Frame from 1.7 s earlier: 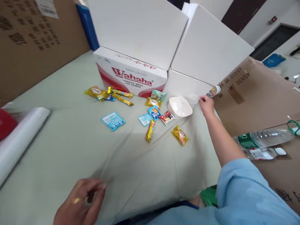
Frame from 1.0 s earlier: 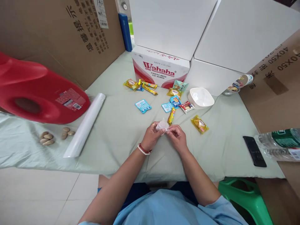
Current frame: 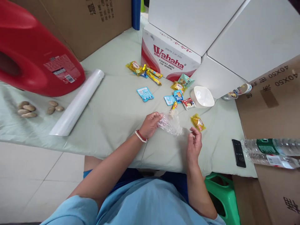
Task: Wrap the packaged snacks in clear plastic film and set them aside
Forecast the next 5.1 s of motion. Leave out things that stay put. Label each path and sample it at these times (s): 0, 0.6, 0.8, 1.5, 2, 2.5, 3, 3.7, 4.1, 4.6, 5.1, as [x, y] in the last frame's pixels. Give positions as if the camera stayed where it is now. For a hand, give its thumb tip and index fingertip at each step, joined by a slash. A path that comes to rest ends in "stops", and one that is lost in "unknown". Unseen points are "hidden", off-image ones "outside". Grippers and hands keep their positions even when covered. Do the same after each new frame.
clear plastic film sheet: [170, 124] [173, 131] [171, 134] [168, 136] [175, 139] [162, 139] [166, 136] [160, 144] [159, 141] [158, 137] [166, 138]
left hand: [165, 115]/[159, 120] [164, 115]/[162, 118] [163, 113]/[166, 121] [170, 125]/[166, 125] [158, 112]/[154, 112] [152, 111]/[150, 111] [154, 111]/[151, 110] [157, 125]/[153, 126] [148, 120]/[146, 121] [128, 106]/[124, 104] [157, 140]/[161, 128]

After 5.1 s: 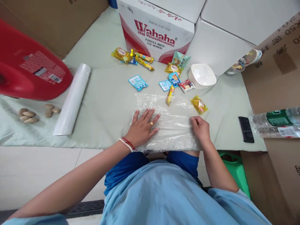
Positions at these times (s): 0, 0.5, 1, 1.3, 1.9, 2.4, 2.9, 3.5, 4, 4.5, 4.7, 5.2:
clear plastic film sheet: [166, 125] [161, 127] [156, 128] [160, 128] [158, 127] [156, 131] [159, 128] [156, 120] [159, 126] [155, 129] [155, 129] [158, 130]
red and white snack packet: [187, 86] [187, 86] [187, 86] [184, 87] [177, 100] [158, 118] [174, 106] [160, 116] [162, 119] [165, 116] [162, 115] [147, 126]
left hand: [158, 128]/[160, 116] [151, 129]/[152, 113] [148, 111]/[150, 101] [147, 111]/[149, 101] [148, 111]/[149, 100] [148, 111]/[149, 100] [148, 111]/[149, 100] [148, 111]/[149, 100] [145, 108]/[147, 98] [141, 125]/[144, 110] [141, 132]/[143, 111] [141, 132]/[144, 110]
right hand: [192, 118]/[191, 121] [175, 125]/[175, 115] [171, 123]/[169, 116] [189, 94]/[184, 84] [180, 106]/[179, 95] [168, 122]/[165, 112] [178, 109]/[173, 105] [162, 124]/[158, 118] [153, 152]/[147, 148] [167, 122]/[164, 113] [165, 123]/[162, 112] [161, 89]/[166, 84]

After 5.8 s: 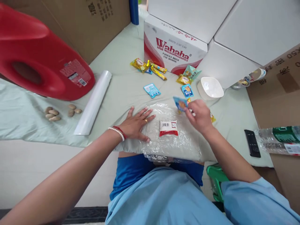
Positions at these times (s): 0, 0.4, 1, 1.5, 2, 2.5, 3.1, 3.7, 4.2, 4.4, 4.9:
clear plastic film sheet: [168, 134] [165, 133] [165, 132] [166, 130] [167, 132] [168, 129] [169, 126] [168, 132] [163, 122] [164, 121] [162, 119]
light blue snack packet: [180, 104] [167, 130] [167, 127] [168, 126] [172, 128] [173, 124] [169, 126] stops
right hand: [184, 107]/[186, 111] [169, 138]/[169, 133] [168, 134]/[164, 123] [170, 136]/[167, 120] [172, 134]/[168, 122] [172, 132]/[169, 121] [166, 135]/[165, 122] [180, 154]/[175, 147] [176, 119]/[176, 121] stops

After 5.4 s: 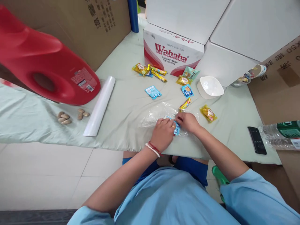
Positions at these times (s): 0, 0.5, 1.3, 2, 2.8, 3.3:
clear plastic film sheet: [164, 119] [171, 120] [163, 122] [174, 125] [177, 125] [180, 117]
red and white snack packet: [171, 132] [173, 134] [162, 127] hidden hidden [177, 118]
light blue snack packet: [176, 128] [174, 126] [168, 124] [168, 123] [169, 122] [176, 115]
left hand: [174, 130]/[178, 126] [172, 127]/[173, 125] [155, 117]/[153, 112] [166, 122]/[164, 122] [169, 124]/[161, 112] [177, 133]/[179, 123]
right hand: [176, 119]/[177, 120] [174, 111]/[174, 110] [171, 130]/[164, 123] [169, 132]/[163, 130] [185, 126]/[186, 126] [183, 122]/[181, 122]

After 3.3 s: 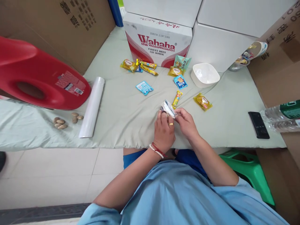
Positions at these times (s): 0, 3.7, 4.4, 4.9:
clear plastic film sheet: [168, 109] [247, 57] stops
red and white snack packet: [167, 111] [247, 57] stops
left hand: [171, 126]/[172, 116] [141, 128]/[140, 122] stops
right hand: [175, 114]/[173, 115] [213, 80]/[215, 77] [210, 69]/[216, 69] [207, 75]/[211, 73]

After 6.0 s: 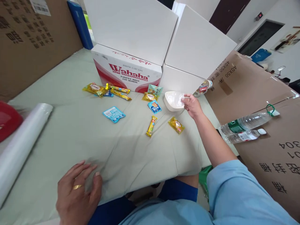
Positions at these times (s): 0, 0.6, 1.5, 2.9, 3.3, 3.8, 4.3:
clear plastic film sheet: [179, 100] [149, 164] [140, 161] [151, 162] [145, 163] [145, 164] [147, 159]
left hand: [99, 172]/[99, 166] [145, 158]/[141, 164] [136, 157]/[134, 162] [142, 167]/[137, 167] [128, 155]/[133, 163] [114, 155]/[113, 165] [121, 153]/[121, 159]
right hand: [180, 99]/[184, 98] [152, 160]/[152, 159] [148, 167]/[147, 168] [156, 156]/[156, 150] [156, 155]/[158, 161] [170, 150]/[172, 154] [167, 148]/[166, 147]

